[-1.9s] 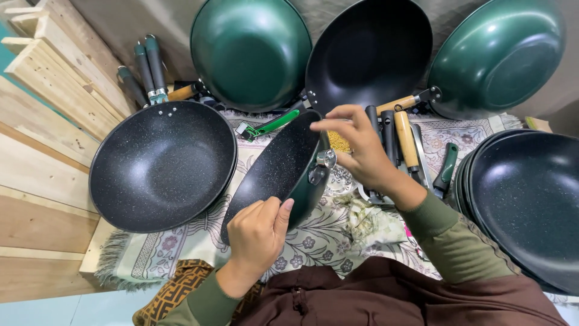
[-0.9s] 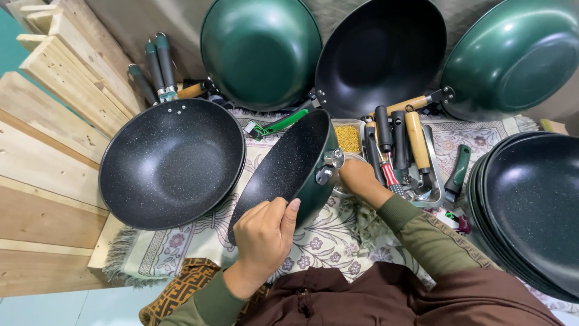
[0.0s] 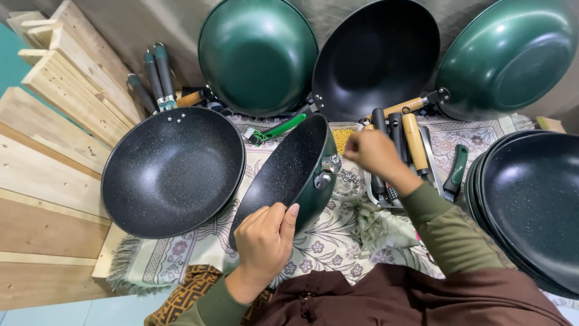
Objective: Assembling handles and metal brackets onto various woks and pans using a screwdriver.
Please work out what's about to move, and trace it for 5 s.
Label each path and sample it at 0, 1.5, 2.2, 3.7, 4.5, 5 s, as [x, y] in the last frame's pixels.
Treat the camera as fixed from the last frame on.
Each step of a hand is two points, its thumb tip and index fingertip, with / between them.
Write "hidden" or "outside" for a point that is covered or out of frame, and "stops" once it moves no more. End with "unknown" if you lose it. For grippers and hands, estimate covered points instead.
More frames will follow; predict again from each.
left hand: [292, 206]/[284, 227] [296, 212]/[288, 232] [296, 211]/[288, 231] [299, 216]/[291, 226] [324, 204]/[318, 221] [323, 193]/[316, 217]
right hand: [348, 154]/[350, 152] [316, 183]/[314, 187] [313, 179]/[317, 183] [340, 180]/[321, 183] [327, 197]/[326, 189] [323, 191]/[314, 158]

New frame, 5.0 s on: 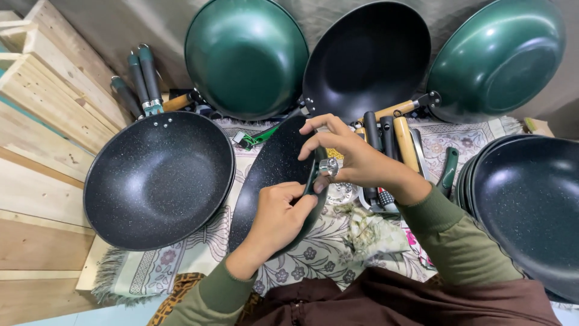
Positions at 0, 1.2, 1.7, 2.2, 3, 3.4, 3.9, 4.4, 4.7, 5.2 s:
small silver nut: hidden hidden hidden [331, 156] [304, 191] stops
left hand: [311, 194]/[305, 218] [303, 196]/[297, 222] stops
right hand: [311, 191]/[301, 158] [337, 183]/[341, 183] [336, 181]/[338, 181] [333, 157]/[336, 153] [307, 188]/[309, 191] [307, 189]/[309, 194] [309, 188]/[309, 189] [308, 188]/[307, 188] [308, 189]/[306, 187] [308, 189]/[307, 194]

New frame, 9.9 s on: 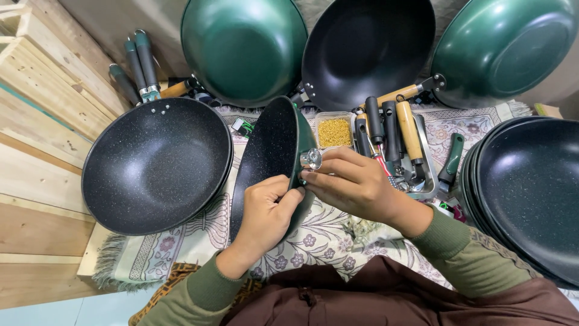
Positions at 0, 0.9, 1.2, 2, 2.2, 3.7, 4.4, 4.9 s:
right hand: [307, 175]/[307, 177] [309, 173]/[307, 172] [307, 174]/[308, 176] [306, 173]/[306, 176] [306, 176]/[309, 176] [340, 171]/[311, 174] [336, 170]/[310, 174] [322, 178]/[314, 179]

